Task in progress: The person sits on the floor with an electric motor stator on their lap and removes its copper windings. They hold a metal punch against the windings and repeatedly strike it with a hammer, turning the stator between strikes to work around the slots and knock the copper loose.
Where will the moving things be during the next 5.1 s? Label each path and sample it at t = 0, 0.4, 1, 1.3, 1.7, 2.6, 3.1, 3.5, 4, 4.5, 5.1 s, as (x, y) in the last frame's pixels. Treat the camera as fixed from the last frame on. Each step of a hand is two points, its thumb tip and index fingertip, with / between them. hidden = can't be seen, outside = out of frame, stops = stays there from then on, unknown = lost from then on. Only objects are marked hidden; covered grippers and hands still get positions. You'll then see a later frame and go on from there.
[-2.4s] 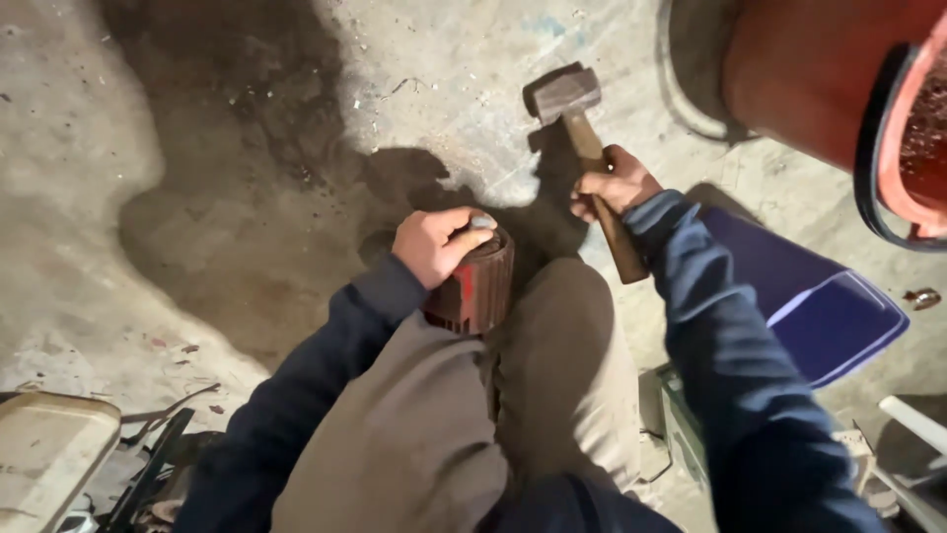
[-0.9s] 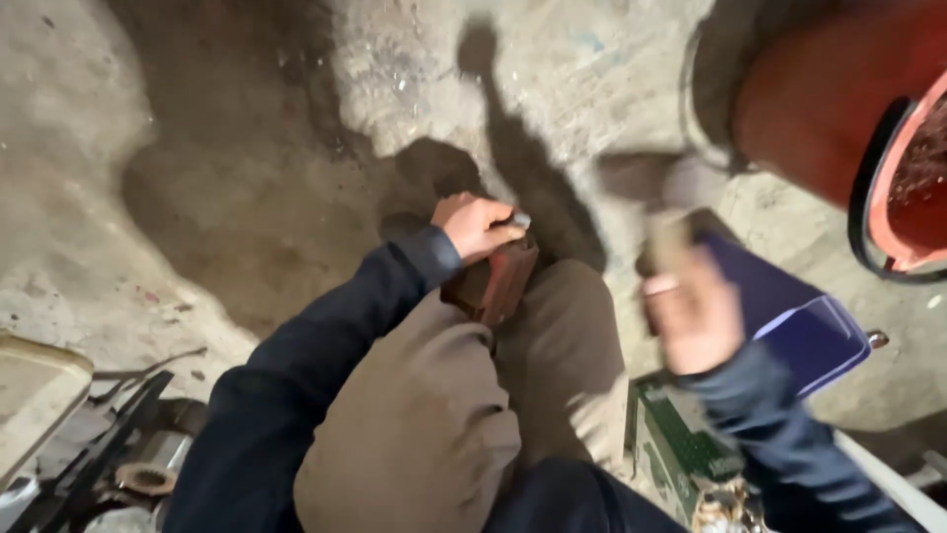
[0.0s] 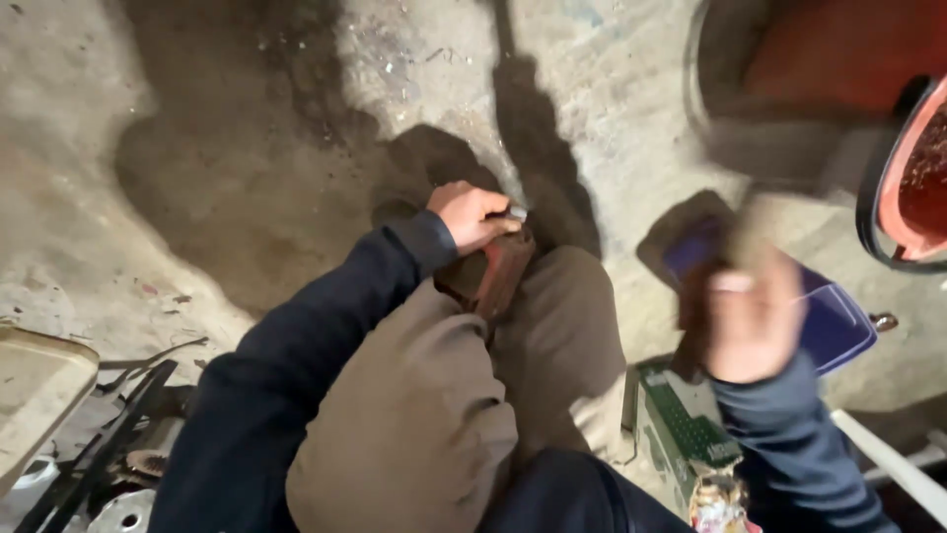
wooden-handled club hammer: (752, 237) (728, 243) (719, 290) (658, 270) (590, 264) (591, 180) stops
red motor stator with copper windings: (488, 271) (489, 272) (487, 273) (481, 276) (485, 263) (486, 237) (486, 223) (491, 220) (495, 219) (494, 211) (491, 221)
metal punch: (513, 213) (514, 217) (514, 220) (506, 228) (498, 218) (430, 139) (437, 176) (465, 172) (489, 177) (478, 179) (498, 192)
left hand: (516, 224)/(508, 219) (515, 230)/(513, 223) (516, 235)/(518, 219) (509, 239)/(509, 230) (503, 225)/(508, 218) (439, 140)/(449, 145) (451, 173)/(447, 176) (477, 174)/(472, 169) (502, 188)/(511, 174) (489, 188)/(497, 173) (504, 199)/(511, 186)
right hand: (731, 270)/(702, 271) (715, 282)/(713, 244) (629, 294)/(629, 265) (641, 294)/(635, 280) (593, 282)/(580, 272) (493, 249)/(529, 202) (513, 232)/(525, 193) (525, 215)/(511, 179) (527, 221)/(512, 187) (526, 212)/(516, 179) (518, 215)/(512, 181)

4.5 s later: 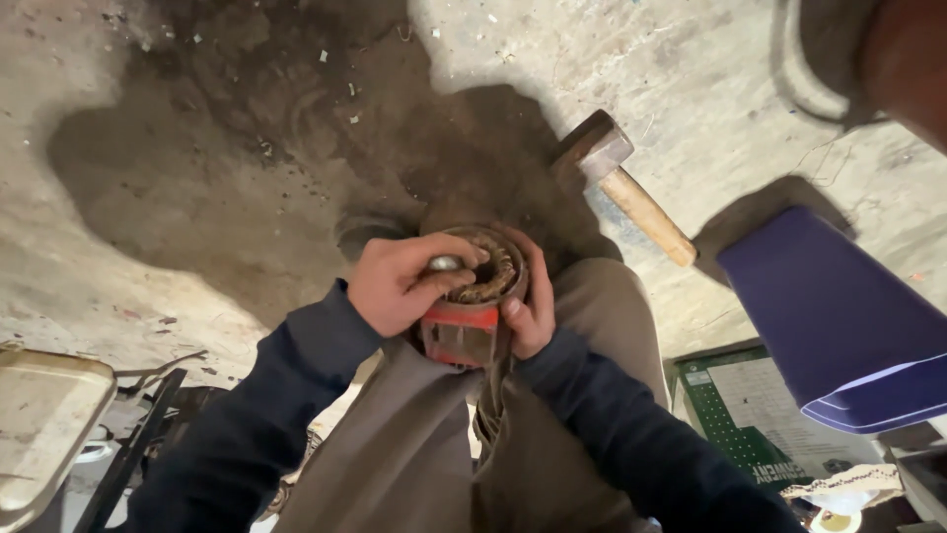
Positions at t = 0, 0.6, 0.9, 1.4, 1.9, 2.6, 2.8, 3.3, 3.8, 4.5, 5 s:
wooden-handled club hammer: (620, 188) (620, 188) (612, 191) (639, 245) (726, 371) (591, 308) (812, 378) (862, 458) (848, 422) (728, 359) (595, 328)
red motor stator with copper windings: (471, 296) (469, 304) (468, 320) (461, 338) (468, 327) (467, 328) (466, 329) (469, 327) (471, 328) (472, 328) (464, 332)
metal punch: (445, 264) (474, 275) (472, 277) (476, 285) (491, 270) (482, 272) (491, 276) (495, 273) (500, 274) (501, 273) (501, 283)
left hand: (460, 274)/(471, 252) (481, 284)/(491, 266) (477, 290)/(485, 271) (483, 300)/(491, 279) (494, 288)/(499, 265) (490, 290)/(498, 261) (494, 297)/(495, 274) (495, 295)/(499, 268) (499, 299)/(500, 265) (501, 299)/(498, 270) (500, 306)/(497, 278)
right hand: (510, 302)/(507, 228) (502, 297)/(502, 228) (606, 229)/(652, 186) (653, 342)/(674, 265) (664, 490)/(695, 417) (579, 390)/(603, 333) (669, 443)/(725, 376) (692, 481)/(820, 463) (710, 448)/(738, 416) (672, 434)/(737, 372) (579, 389)/(605, 337)

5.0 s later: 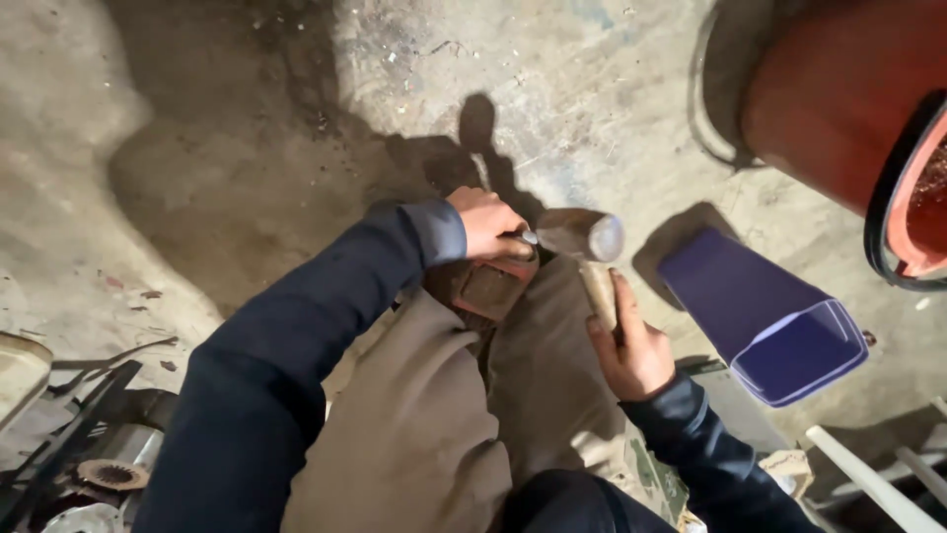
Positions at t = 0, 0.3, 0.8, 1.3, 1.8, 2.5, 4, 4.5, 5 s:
wooden-handled club hammer: (598, 287) (590, 278) (593, 277) (643, 280) (689, 280) (623, 283) (588, 309) (605, 265) (591, 190)
red motor stator with copper windings: (488, 281) (492, 280) (491, 283) (489, 286) (488, 286) (493, 279) (468, 279) (477, 274) (489, 257)
metal punch: (525, 237) (519, 231) (515, 236) (524, 236) (518, 238) (511, 230) (508, 242) (508, 246) (504, 255)
left hand: (526, 252)/(519, 237) (534, 249)/(509, 235) (527, 253)/(508, 240) (529, 255)/(522, 244) (520, 255)/(517, 243) (514, 247)/(520, 231) (490, 251)/(510, 242) (493, 249)/(514, 233) (464, 266)/(482, 200)
right hand: (594, 322)/(619, 269) (588, 319)/(611, 263) (598, 323)/(620, 269) (627, 322)/(667, 270) (654, 317)/(699, 265) (615, 319)/(647, 263) (571, 327)/(589, 278) (601, 297)/(626, 250) (600, 211)/(600, 182)

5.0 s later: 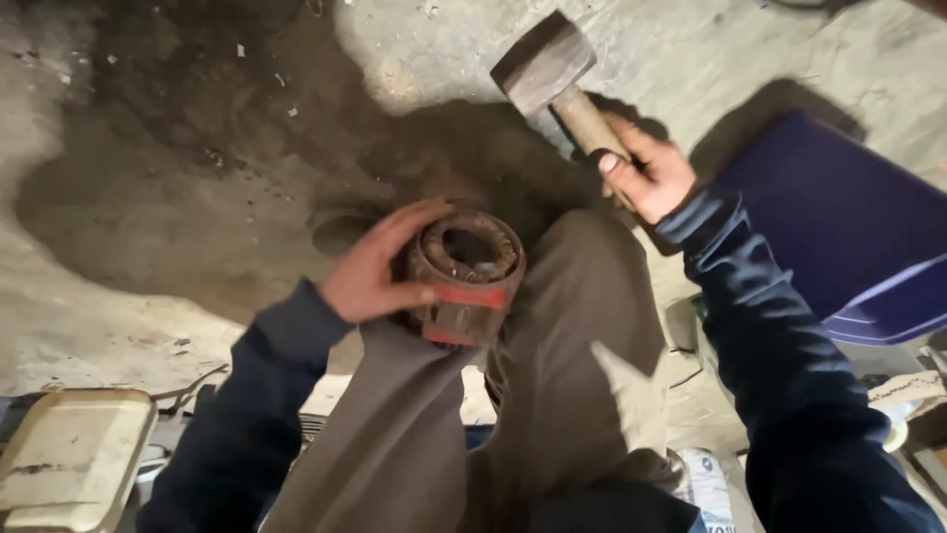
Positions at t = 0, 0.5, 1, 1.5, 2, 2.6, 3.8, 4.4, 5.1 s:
wooden-handled club hammer: (589, 130) (591, 104) stops
red motor stator with copper windings: (465, 275) (447, 275) (468, 265) (463, 254) (468, 260) (461, 266) (480, 289) (470, 286) (483, 280)
metal punch: (482, 268) (535, 220) (584, 175) (479, 135) (473, 155) (487, 262) (481, 258) (463, 235) (478, 237)
left hand: (436, 297)/(441, 206) (447, 316)/(439, 217) (452, 310)/(435, 213) (449, 319)/(418, 226) (463, 310)/(431, 226) (452, 304)/(433, 228) (497, 265)/(503, 216) (486, 246)/(500, 216) (491, 243)/(510, 225)
right hand: (604, 162)/(601, 113) (444, 288)/(429, 254) (661, 178)/(630, 173) (550, 152)/(521, 145) (537, 146)/(521, 159) (496, 276)/(492, 244) (473, 298)/(490, 240) (453, 322)/(501, 230) (569, 202)/(571, 178)

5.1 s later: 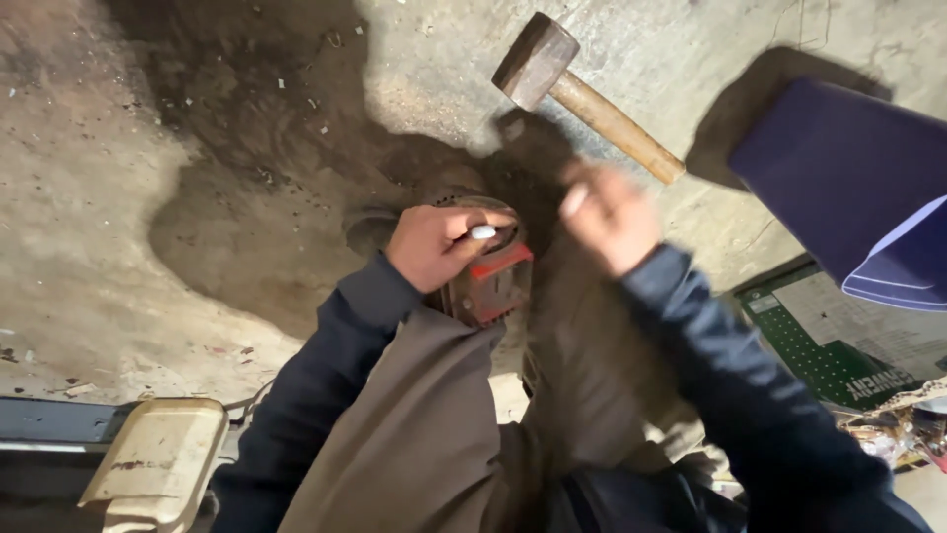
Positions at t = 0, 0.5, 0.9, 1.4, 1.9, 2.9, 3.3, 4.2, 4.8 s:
wooden-handled club hammer: (583, 101) (592, 122) (593, 277) (585, 270) (603, 263) (748, 292) (694, 263) (697, 269) (626, 233)
red motor stator with copper windings: (485, 271) (480, 279) (498, 282) (486, 286) (482, 286) (483, 287) (483, 279) (487, 261) (496, 288)
metal punch: (481, 232) (489, 234) (499, 236) (493, 234) (497, 239) (513, 235) (512, 224) (509, 210) (532, 243)
left hand: (491, 236)/(509, 217) (498, 246)/(510, 227) (511, 244)/(518, 220) (487, 231)/(508, 224) (485, 244)/(511, 232) (499, 246)/(518, 231) (499, 240)/(518, 226) (495, 210)/(512, 196) (514, 249)/(529, 230)
right hand: (569, 196)/(572, 175) (606, 175)/(638, 123) (625, 320)/(646, 253) (596, 319)/(597, 238) (604, 308)/(619, 233) (674, 328)/(723, 267) (664, 299)/(691, 246) (659, 298)/(693, 255) (621, 259)/(623, 231)

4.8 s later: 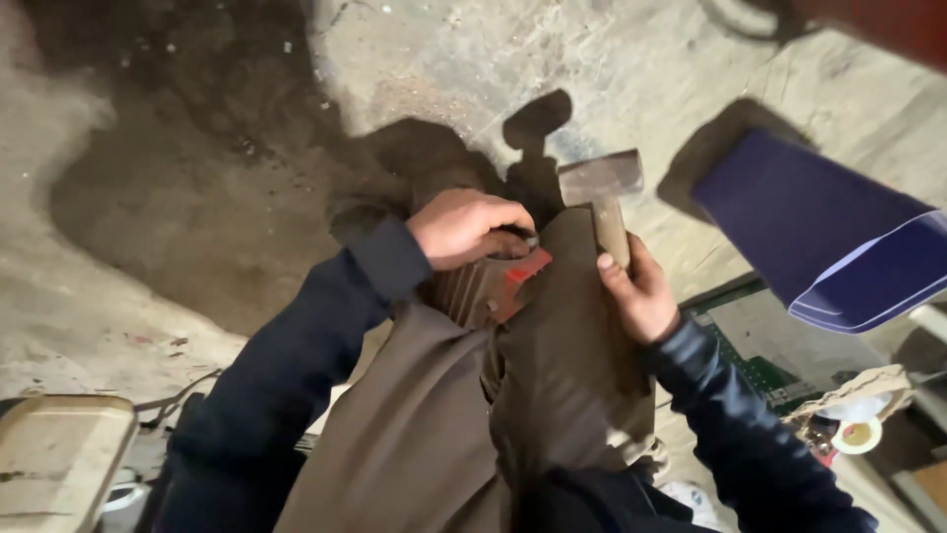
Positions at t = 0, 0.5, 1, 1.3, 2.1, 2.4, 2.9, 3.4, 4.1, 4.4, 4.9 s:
wooden-handled club hammer: (610, 237) (564, 225) (547, 238) (543, 228) (536, 195) (534, 196) (534, 198) (528, 195) (527, 198) (529, 199) (537, 196)
red motor stator with copper windings: (491, 281) (480, 260) (479, 266) (477, 263) (477, 234) (475, 245) (470, 226) (467, 224) (468, 229) (464, 243) (469, 242)
metal punch: (528, 240) (477, 253) (447, 206) (446, 179) (410, 254) (389, 231) (432, 185) (451, 179) (466, 178) (466, 184) (465, 193)
left hand: (511, 244)/(525, 228) (459, 262)/(483, 237) (445, 215)/(465, 197) (434, 179)/(463, 177) (451, 266)/(422, 214) (419, 249)/(407, 202) (454, 193)/(463, 174) (471, 185)/(471, 160) (457, 205)/(478, 164) (456, 199)/(477, 175) (456, 213)/(475, 178)
right hand: (605, 260)/(605, 235) (554, 259)/(567, 222) (534, 275)/(537, 234) (532, 269)/(531, 212) (535, 232)/(516, 190) (532, 231)/(514, 196) (525, 225)/(514, 194) (517, 226)/(510, 199) (516, 225)/(510, 199) (519, 228)/(513, 198) (525, 228)/(521, 194)

